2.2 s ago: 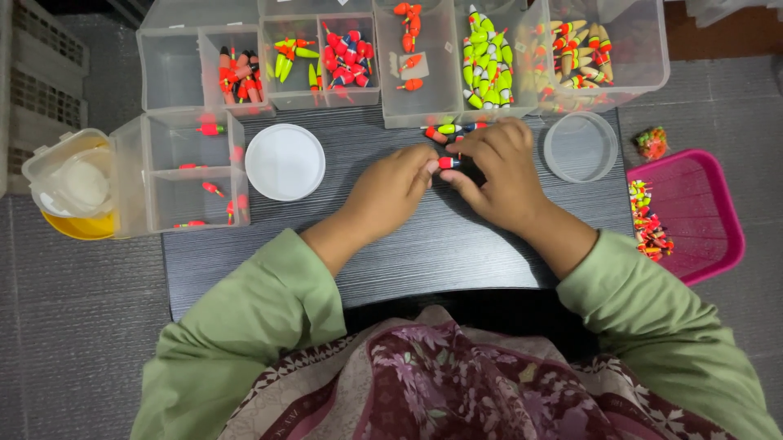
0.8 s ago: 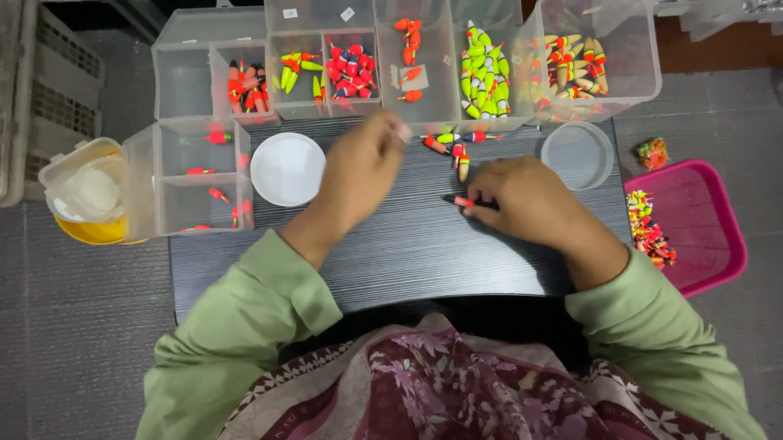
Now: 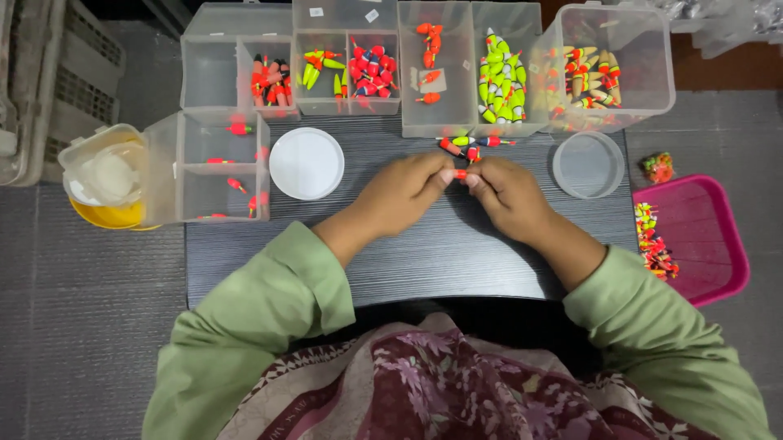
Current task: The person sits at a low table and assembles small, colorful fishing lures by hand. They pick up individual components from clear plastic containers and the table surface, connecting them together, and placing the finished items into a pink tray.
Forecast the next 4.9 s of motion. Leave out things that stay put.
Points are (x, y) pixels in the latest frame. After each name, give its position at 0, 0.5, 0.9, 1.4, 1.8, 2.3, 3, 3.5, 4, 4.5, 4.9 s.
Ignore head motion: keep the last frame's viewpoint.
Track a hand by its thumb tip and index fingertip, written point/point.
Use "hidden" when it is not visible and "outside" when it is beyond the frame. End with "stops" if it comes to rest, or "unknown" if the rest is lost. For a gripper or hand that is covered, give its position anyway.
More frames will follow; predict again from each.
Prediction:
salmon and orange float with black tip: (458, 175) (454, 170) (455, 168) (455, 168) (455, 171) (457, 170) (278, 55) hidden hidden hidden hidden
red and navy float: (491, 142) (491, 142) (491, 142) (491, 142) (491, 142) (491, 142) (491, 143) (493, 148) (459, 171) (463, 166) (457, 171)
left hand: (448, 172)/(455, 173) (443, 161)/(444, 174) (438, 163)/(444, 164) (441, 159)/(449, 171) (443, 161)/(451, 166) (441, 169)/(453, 173) (274, 72)/(263, 63) (433, 177)/(437, 178) (450, 167)/(452, 186) (454, 161)/(453, 171) (447, 161)/(449, 173)
right hand: (468, 177)/(462, 180) (468, 174)/(462, 177) (471, 170)/(464, 177) (470, 169)/(464, 176) (469, 171)/(464, 177) (471, 170)/(465, 173) (509, 143)/(507, 135) (493, 158)/(498, 143) (471, 177)/(465, 164) (472, 170)/(466, 167) (468, 174)/(462, 170)

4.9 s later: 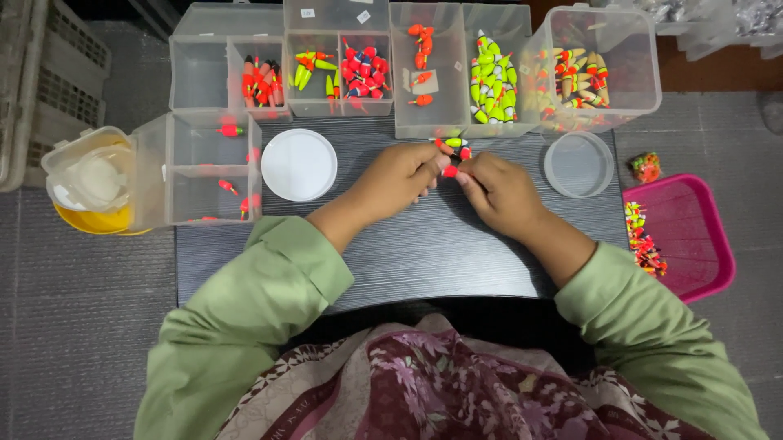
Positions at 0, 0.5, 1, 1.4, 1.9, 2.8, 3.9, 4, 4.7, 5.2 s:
left hand: (440, 162)/(442, 175) (442, 169)/(447, 175) (444, 172)/(450, 161) (441, 168)/(449, 169) (442, 171)/(447, 164) (448, 171)/(453, 162) (441, 166)/(441, 173) stops
right hand: (461, 175)/(455, 172) (462, 176)/(458, 173) (463, 172)/(461, 172) (462, 172)/(461, 170) (460, 172)/(459, 170) (461, 175)/(459, 171) (460, 180)/(465, 162) (459, 176)/(463, 162) (456, 179)/(464, 151) (459, 174)/(465, 161)

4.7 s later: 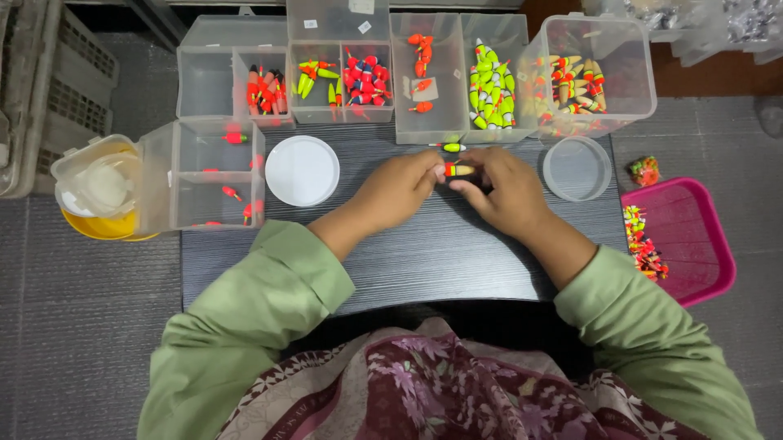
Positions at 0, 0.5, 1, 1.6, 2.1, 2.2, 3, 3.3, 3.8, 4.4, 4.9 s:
tan float with orange and yellow bands: (458, 170) (457, 168) (456, 171) (457, 168) (569, 103) (603, 80) hidden hidden hidden hidden hidden
red and navy float: (453, 159) (453, 159) (453, 159) (453, 159) (453, 159) (443, 161) (453, 172) (453, 172) (459, 176) (461, 183) (465, 187)
left hand: (441, 167)/(442, 176) (437, 166)/(438, 180) (438, 166)/(439, 180) (439, 163)/(441, 177) (434, 160)/(436, 159) (439, 169)/(438, 164) (449, 175)/(444, 169) (451, 174)/(449, 169) (453, 184)/(451, 173) (460, 193)/(453, 190) (463, 200)/(458, 189)
right hand: (456, 182)/(464, 155) (459, 178)/(464, 165) (460, 174)/(461, 166) (460, 178)/(462, 160) (571, 113)/(576, 110) (590, 103)/(643, 63) (459, 178)/(453, 166) (462, 179)/(458, 170) (468, 172)/(464, 168) (468, 186)/(466, 185) (474, 188)/(472, 189)

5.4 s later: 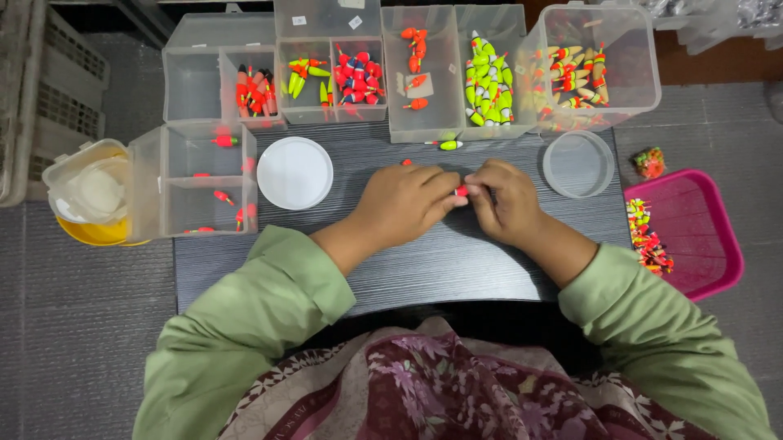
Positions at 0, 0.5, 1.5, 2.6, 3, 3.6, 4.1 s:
red and navy float: (460, 191) (419, 116) hidden hidden hidden hidden hidden
salmon and orange float with black tip: (406, 163) (406, 163) hidden hidden hidden hidden (435, 216)
neon yellow and white float: (450, 145) (450, 145) (450, 145) (450, 145) (462, 144) (478, 149) (492, 154)
left hand: (459, 199)/(460, 182) (410, 138)/(412, 121) (417, 188)/(415, 173) (408, 128)/(409, 129) (399, 132)/(408, 134) (425, 162)/(431, 131) (437, 222)/(446, 206)
right hand: (472, 185)/(469, 183) (473, 170)/(473, 146) (442, 170)/(447, 152) (430, 184)/(428, 162) (449, 166)/(445, 147) (464, 163)/(455, 158) (457, 183)/(456, 180)

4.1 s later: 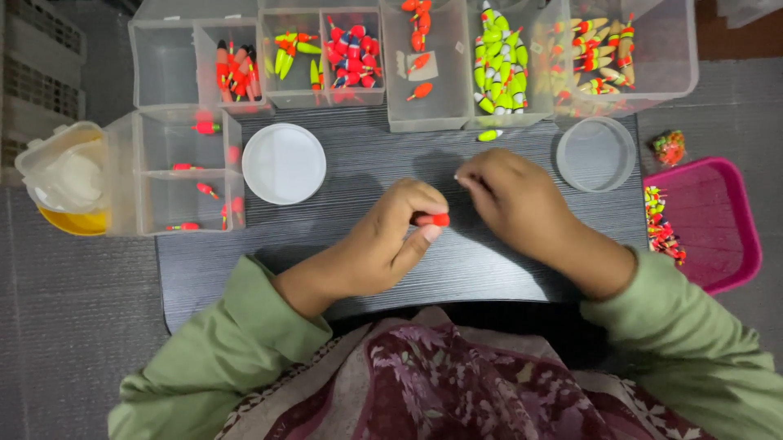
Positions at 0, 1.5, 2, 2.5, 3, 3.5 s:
salmon and orange float with black tip: (433, 220) (445, 215) (432, 177) (425, 173) (342, 131) (207, 76)
left hand: (435, 229)/(446, 211) (443, 209)/(447, 215) (434, 187)/(436, 175) (425, 183)/(426, 169) (355, 148)/(352, 127) (217, 95)/(215, 70)
right hand: (459, 180)/(459, 177) (462, 213)/(460, 213) (453, 172)/(453, 177) (444, 166)/(446, 170) (491, 191)/(490, 150) (747, 227)/(740, 216)

